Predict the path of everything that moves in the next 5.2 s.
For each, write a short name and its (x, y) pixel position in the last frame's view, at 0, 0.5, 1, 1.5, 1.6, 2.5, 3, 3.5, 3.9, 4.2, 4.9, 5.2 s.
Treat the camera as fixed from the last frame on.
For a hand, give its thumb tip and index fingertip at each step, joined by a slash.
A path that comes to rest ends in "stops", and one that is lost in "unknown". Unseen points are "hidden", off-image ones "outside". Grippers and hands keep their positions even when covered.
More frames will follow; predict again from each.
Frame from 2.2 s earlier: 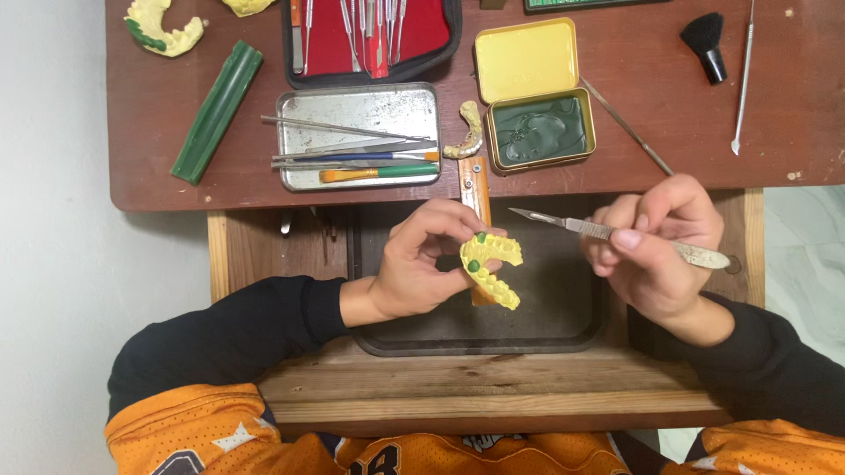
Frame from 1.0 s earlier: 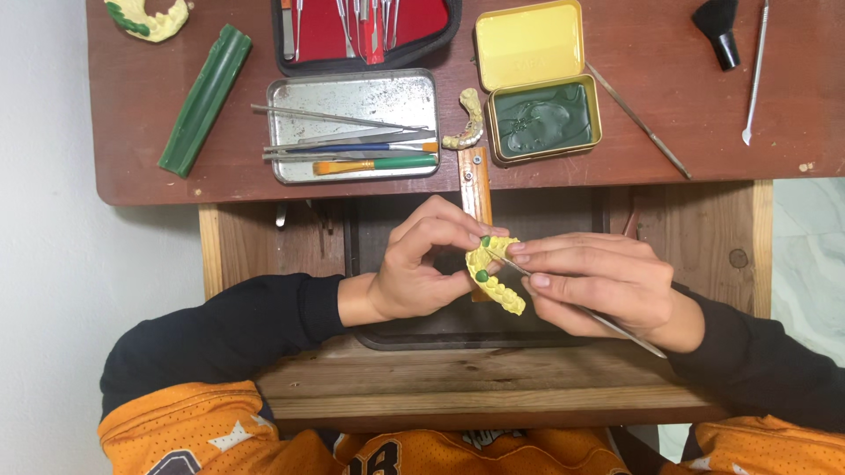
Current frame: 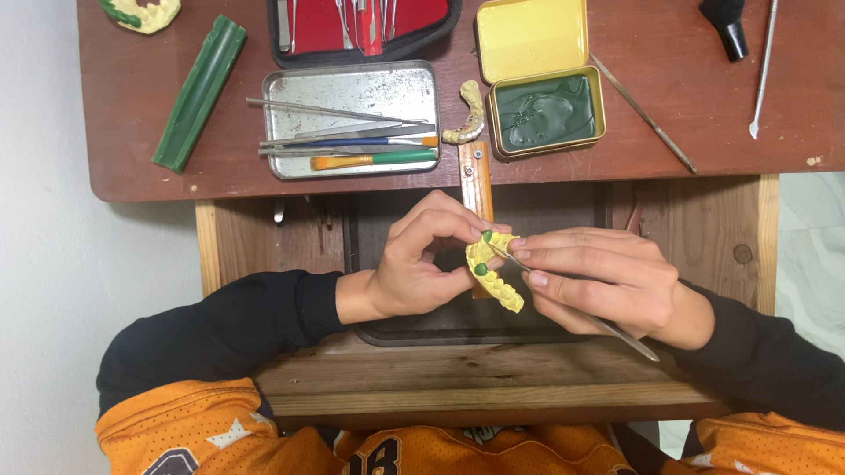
metal scalpel: (572, 301) (574, 300) (581, 295) (579, 294) (578, 294) (588, 277) (573, 292) (571, 294) (569, 294) (566, 293) (577, 287) (585, 298)
right hand: (530, 276)/(527, 286) (533, 276)/(530, 286) (533, 273)/(531, 282) (529, 273)/(530, 280) (530, 272)/(528, 280) (530, 260)/(538, 266) (523, 268)/(527, 281) (526, 270)/(525, 281) (522, 270)/(521, 281) (522, 269)/(521, 282) (527, 266)/(534, 278) (533, 275)/(536, 286)

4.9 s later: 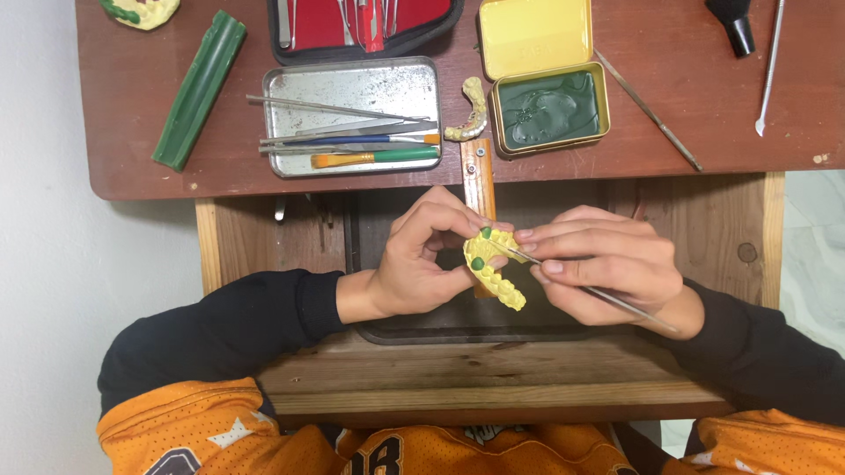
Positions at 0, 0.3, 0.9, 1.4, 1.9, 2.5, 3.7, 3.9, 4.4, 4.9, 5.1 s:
yellow dental cast: (490, 264) (487, 259) (480, 239) (471, 236) (475, 247) (472, 239) (494, 275) (495, 278) (484, 266) (483, 256) (488, 265)
metal scalpel: (581, 286) (589, 297) (587, 293) (610, 278) (625, 280) (629, 275) (629, 311) (630, 313) (644, 305) (631, 294) (630, 294)
small green wax tooth cap: (486, 232) (491, 227) (501, 226) (500, 231) (506, 245) (501, 247) (513, 260) (514, 263) (516, 263) (505, 259) (506, 262)
left hand: (503, 263)/(475, 234) (497, 262)/(475, 225) (484, 244)/(491, 196) (486, 235)/(500, 190) (487, 248)/(504, 211) (487, 242)/(504, 209) (491, 281)/(505, 228) (491, 283)/(508, 231) (498, 274)/(509, 225) (496, 252)/(494, 225) (492, 255)/(495, 229)
right hand: (530, 264)/(537, 277) (536, 274)/(539, 285) (538, 273)/(538, 282) (550, 264)/(556, 267) (567, 268)/(576, 270) (568, 266)/(575, 268) (564, 294)/(578, 297) (560, 293)/(577, 297) (580, 291)/(599, 295) (563, 286)/(586, 284) (567, 286)/(586, 281)

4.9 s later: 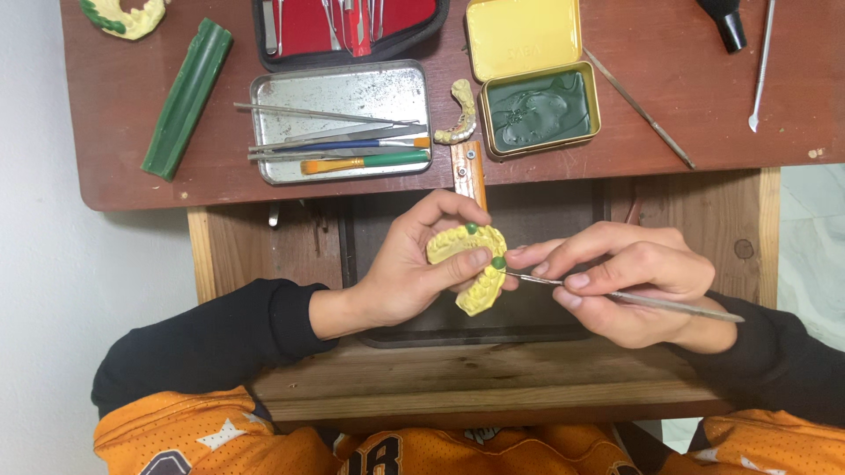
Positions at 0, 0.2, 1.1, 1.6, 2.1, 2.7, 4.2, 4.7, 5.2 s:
yellow dental cast: (475, 260) (480, 268) (513, 289) (516, 290) (508, 283) (518, 286) (514, 289) (512, 295) (515, 303)
metal scalpel: (623, 297) (623, 297) (643, 266) (621, 287) (625, 293) (638, 268) (624, 263) stops
small green wax tooth cap: (498, 263) (499, 265) hidden hidden hidden (533, 304) (536, 277) stops
left hand: (488, 256)/(486, 228) (485, 259)/(488, 232) (481, 291)/(474, 275) (487, 309)/(484, 296) (483, 307)/(484, 305) (495, 330)/(479, 277) (490, 347)/(482, 296) (490, 350)/(486, 303) (475, 331)/(490, 315)
right hand: (556, 290)/(578, 288) (560, 289)/(578, 285) (595, 318)/(588, 273) (540, 307)/(600, 311) (549, 304)/(596, 316) (559, 291)/(607, 302) (541, 291)/(611, 285) stops

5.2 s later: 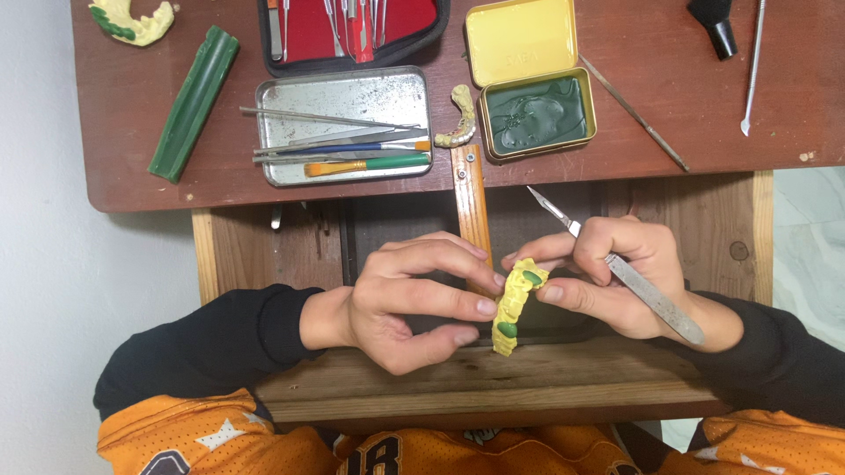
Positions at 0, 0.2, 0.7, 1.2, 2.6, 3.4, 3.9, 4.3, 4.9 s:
yellow dental cast: (514, 301) (500, 296) (490, 305) (493, 305) (495, 321) stops
metal scalpel: (614, 264) (609, 267) (599, 278) (626, 287) (638, 289) (654, 294) (652, 294) (647, 293) (645, 284)
small green wax tooth cap: (532, 277) (517, 273) (512, 291) (524, 289) (532, 300) (526, 298) (525, 299) (523, 297) (525, 289)
left hand: (474, 328)/(489, 311) (488, 295)/(481, 270) (489, 300)/(488, 277) (495, 294)/(507, 280) (500, 305)/(507, 293) (499, 309)/(502, 290) (499, 309)/(502, 290) (497, 305)/(503, 289) (501, 304)/(506, 276)
right hand: (544, 292)/(605, 282) (540, 292)/(598, 285) (522, 308)/(595, 297) (528, 312)/(615, 320) (533, 321)/(635, 310) (541, 316)/(646, 312) (536, 317)/(641, 311) (534, 319)/(639, 316) (537, 302)/(637, 290)

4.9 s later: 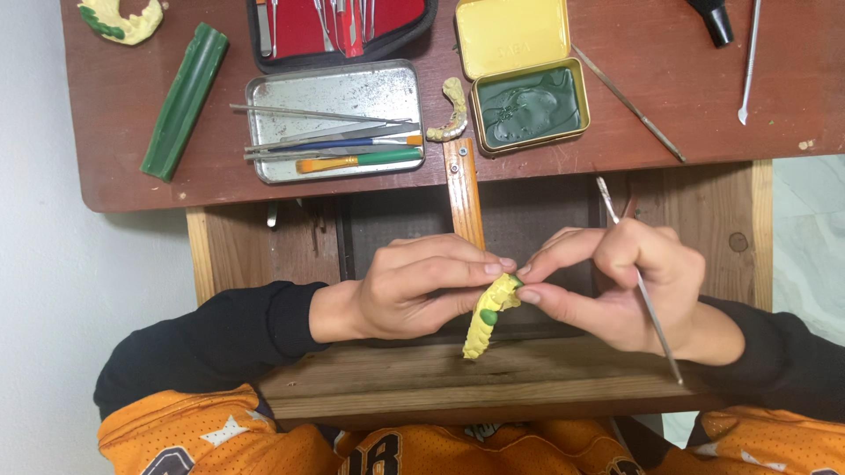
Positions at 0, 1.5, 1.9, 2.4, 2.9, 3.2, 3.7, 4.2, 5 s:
yellow dental cast: (488, 311) (493, 323) (491, 330) (491, 330) (500, 335) (500, 334) (499, 323) (492, 317) (482, 310)
metal scalpel: (638, 277) (630, 302) (629, 305) (629, 302) (630, 303) (630, 301) (624, 292) (636, 291) (657, 249)
small green wax tooth cap: (518, 284) (506, 319) (507, 320) (517, 309) (521, 309) (521, 308) (520, 299) (523, 296) (576, 289)
left hand: (494, 299)/(498, 271) (484, 316)/(479, 319) (486, 319)/(487, 314) (490, 320)/(491, 309) (484, 318)/(492, 311) (490, 315)/(493, 309) (490, 303)/(490, 303) (483, 301)/(487, 298) (477, 304)/(473, 294)
right hand: (529, 296)/(630, 283) (517, 329)/(611, 338) (519, 328)/(611, 337) (516, 335)/(614, 329) (516, 328)/(614, 328) (519, 325)/(615, 328) (523, 318)/(612, 319) (523, 316)/(626, 321) (590, 292)/(638, 261)

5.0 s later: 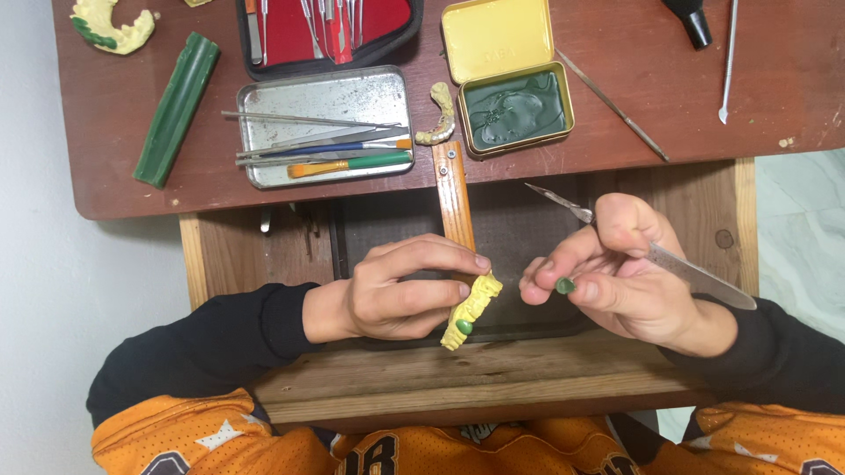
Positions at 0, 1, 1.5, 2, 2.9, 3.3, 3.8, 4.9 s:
yellow dental cast: (471, 309) (474, 314) (475, 313) (480, 311) (485, 314) (482, 315) (475, 316) (512, 284)
metal scalpel: (640, 245) (637, 251) (637, 252) (640, 323) (622, 325) (615, 321) (602, 269) (677, 305)
small green wax tooth cap: (564, 286) (558, 299) (588, 319) (510, 296) (499, 303) (495, 306) (477, 284) (492, 285)
left hand: (467, 302)/(463, 292) (466, 304)/(465, 296) (468, 302)/(465, 297) (470, 304)/(470, 296) (473, 308)/(476, 305) (467, 311)/(472, 313) (477, 310)/(455, 286) (472, 293)/(473, 280)
right hand: (577, 288)/(623, 258) (568, 304)/(622, 264) (593, 313)/(631, 268) (529, 315)/(607, 326) (512, 325)/(575, 342) (507, 324)/(552, 336) (511, 296)/(594, 273) (541, 327)/(637, 325)

